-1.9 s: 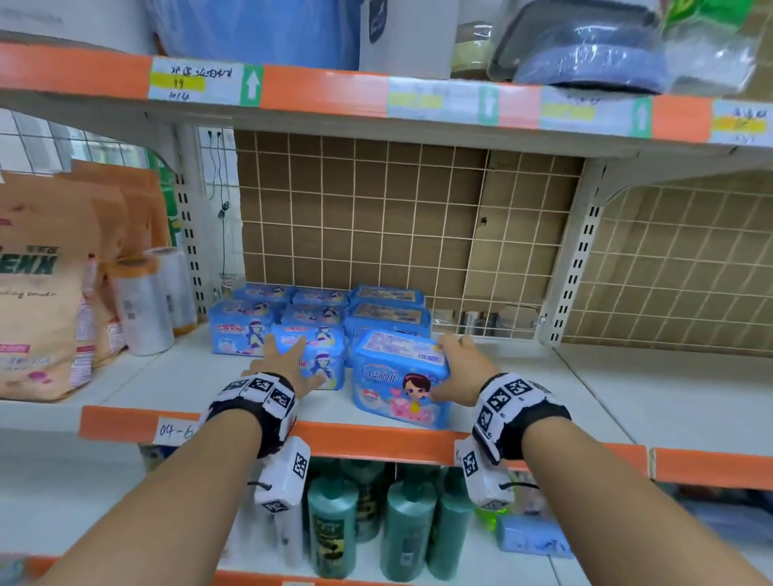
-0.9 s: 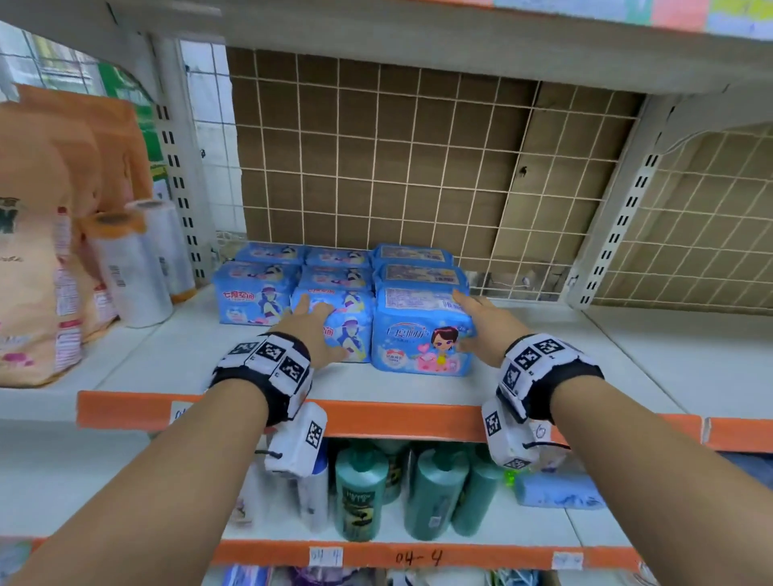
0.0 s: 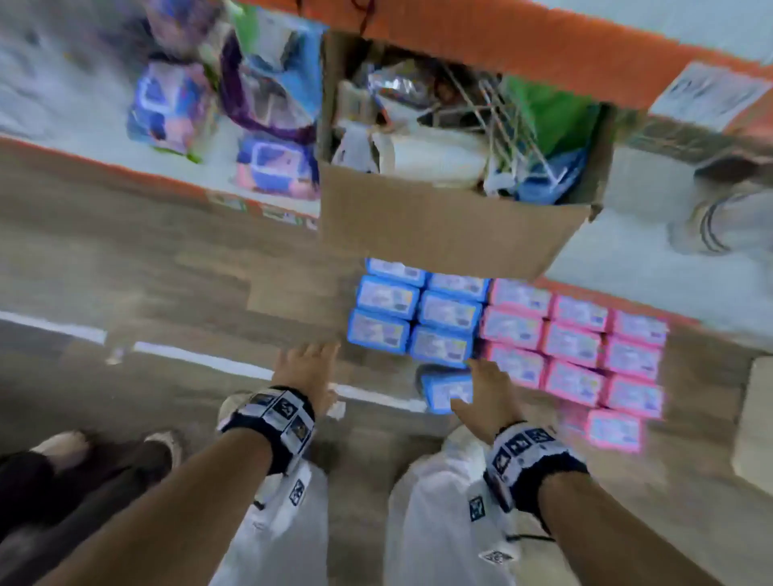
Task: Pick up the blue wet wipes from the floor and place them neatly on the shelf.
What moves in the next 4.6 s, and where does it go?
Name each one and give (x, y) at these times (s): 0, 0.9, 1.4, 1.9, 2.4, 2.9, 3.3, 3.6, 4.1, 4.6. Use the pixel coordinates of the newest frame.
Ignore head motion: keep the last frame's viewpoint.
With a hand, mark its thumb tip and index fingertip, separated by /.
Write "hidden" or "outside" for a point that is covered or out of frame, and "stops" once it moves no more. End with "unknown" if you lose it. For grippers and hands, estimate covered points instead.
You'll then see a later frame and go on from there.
blue wet wipes pack with cartoon girl: (378, 331) (384, 336) (382, 348) (357, 325) hidden hidden hidden hidden hidden hidden
blue wet wipes pack with cartoon girl: (449, 391) (435, 386) (434, 390) (464, 411) hidden hidden hidden hidden hidden hidden
left hand: (335, 384)/(336, 334) (367, 346)/(387, 316) (377, 372)/(363, 332) (363, 415)/(303, 321) unknown
right hand: (448, 394)/(460, 363) (411, 393)/(403, 360) (422, 403)/(416, 363) (472, 483)/(491, 343) unknown

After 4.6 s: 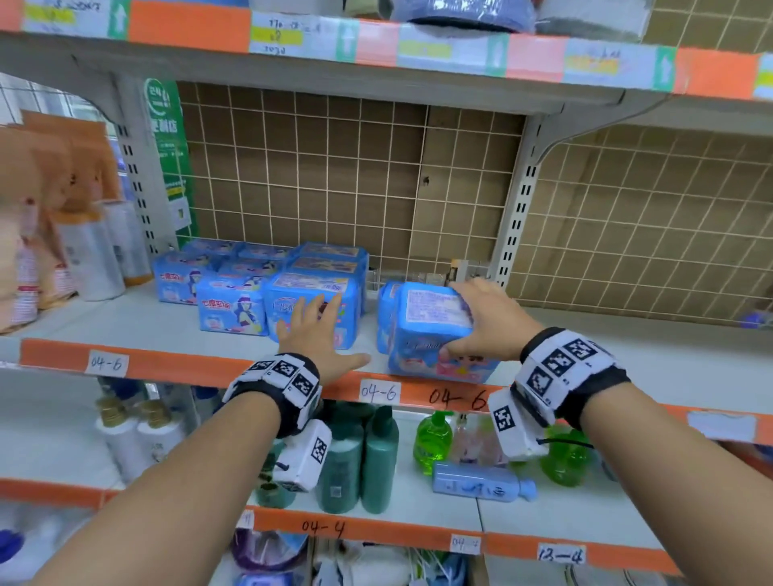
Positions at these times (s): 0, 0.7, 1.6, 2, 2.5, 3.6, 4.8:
blue wet wipes pack with cartoon girl: (440, 332) (420, 322) (398, 294) (394, 291) (407, 286) stops
blue wet wipes pack with cartoon girl: (393, 314) (407, 276) (400, 255) stops
left hand: (368, 355)/(337, 290) (370, 292)/(349, 266) (363, 299)/(351, 267) (361, 293)/(355, 265) (409, 421)/(404, 367) outside outside
right hand: (434, 355)/(447, 284) (414, 336)/(419, 276) (384, 307)/(392, 255) (391, 301)/(410, 258) (445, 403)/(453, 370) outside outside

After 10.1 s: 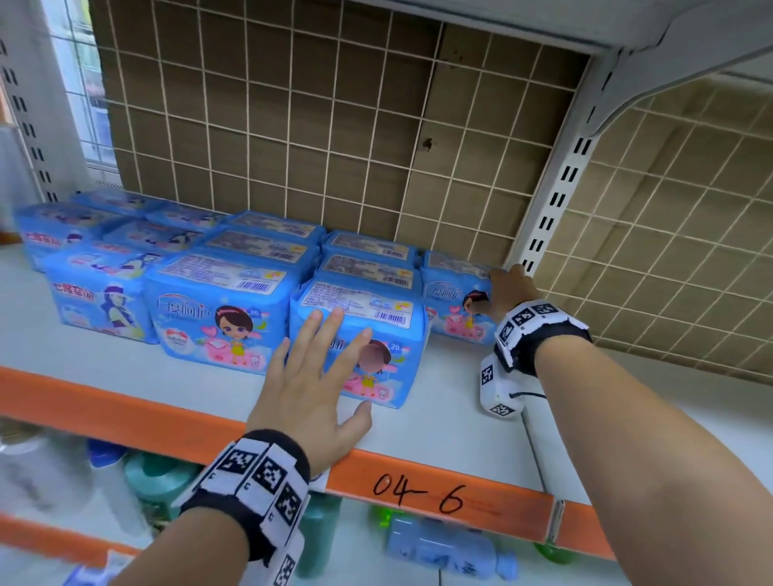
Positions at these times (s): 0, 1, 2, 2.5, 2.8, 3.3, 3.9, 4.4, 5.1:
blue wet wipes pack with cartoon girl: (461, 298) (463, 274) stops
blue wet wipes pack with cartoon girl: outside outside outside outside outside outside outside outside (413, 452)
blue wet wipes pack with cartoon girl: hidden hidden outside outside outside outside outside (604, 473) (488, 363)
left hand: (364, 402)/(368, 328) (357, 532)/(354, 460) outside outside outside outside outside outside/(408, 460) (357, 470)/(391, 343)
right hand: (469, 304)/(491, 276) (384, 564)/(379, 534) outside outside outside outside outside (605, 572)/(675, 423) (525, 364)/(514, 332)

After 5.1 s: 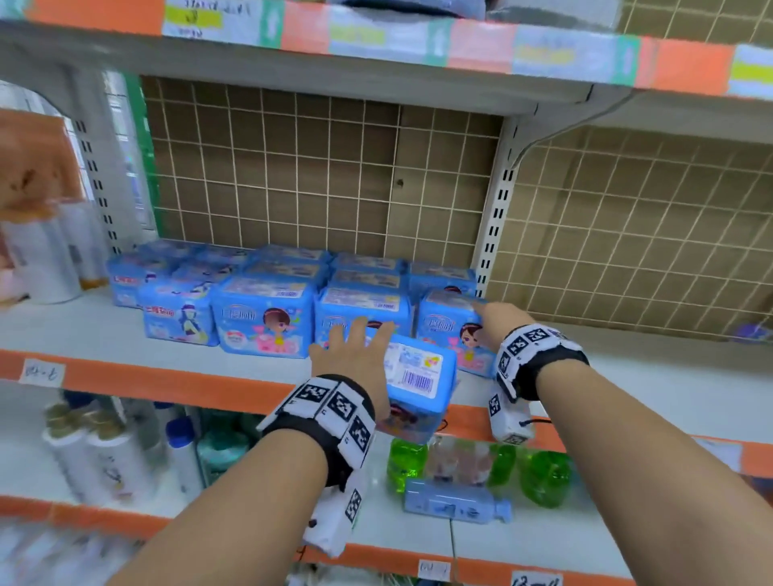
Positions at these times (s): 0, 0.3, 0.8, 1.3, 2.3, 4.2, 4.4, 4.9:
blue wet wipes pack with cartoon girl: (408, 384) (407, 382) (407, 382) (400, 373) (447, 341) hidden hidden hidden
blue wet wipes pack with cartoon girl: (455, 329) (441, 316) (437, 312) (443, 290) stops
left hand: (373, 398)/(387, 317) (371, 392)/(386, 314) (371, 398)/(385, 314) (379, 393)/(381, 306) (419, 462)/(379, 379) outside outside outside
right hand: (482, 329)/(475, 309) (464, 317)/(453, 287) (446, 306)/(446, 287) (396, 385)/(401, 325) (461, 344)/(469, 316) outside outside outside

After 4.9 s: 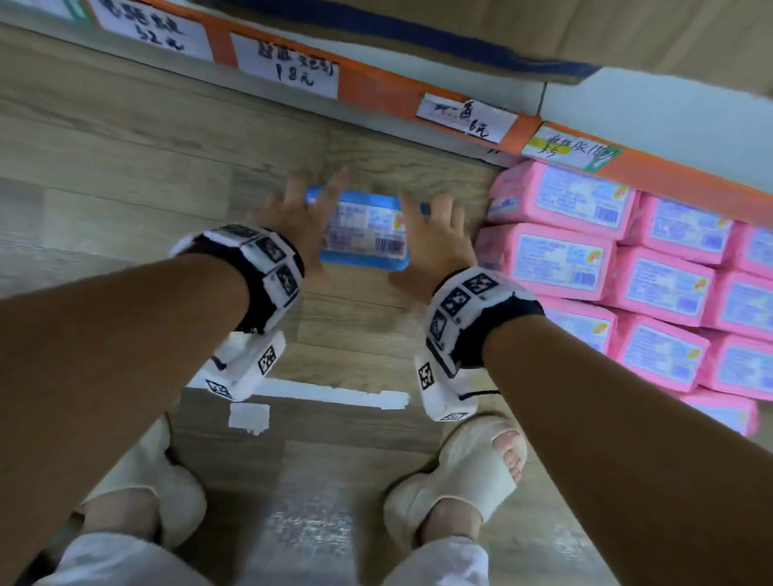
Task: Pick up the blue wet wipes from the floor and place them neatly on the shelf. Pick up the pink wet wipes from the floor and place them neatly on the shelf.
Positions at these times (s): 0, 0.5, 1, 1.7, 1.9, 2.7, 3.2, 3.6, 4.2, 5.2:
blue wet wipes pack with cartoon girl: (361, 228) (342, 296) hidden hidden hidden hidden hidden hidden hidden hidden
pink wet wipes pack: (574, 326) (574, 326) (574, 326) (574, 326) (574, 326) (574, 326) (574, 326) (574, 326) (574, 326) (698, 392)
pink wet wipes pack: (659, 352) (659, 352) (659, 352) (659, 352) (659, 352) (659, 352) (659, 352) (659, 352) (659, 352) outside
left hand: (325, 282)/(339, 172) (301, 342)/(307, 253) unknown
right hand: (397, 270)/(404, 193) (366, 333)/(369, 253) unknown

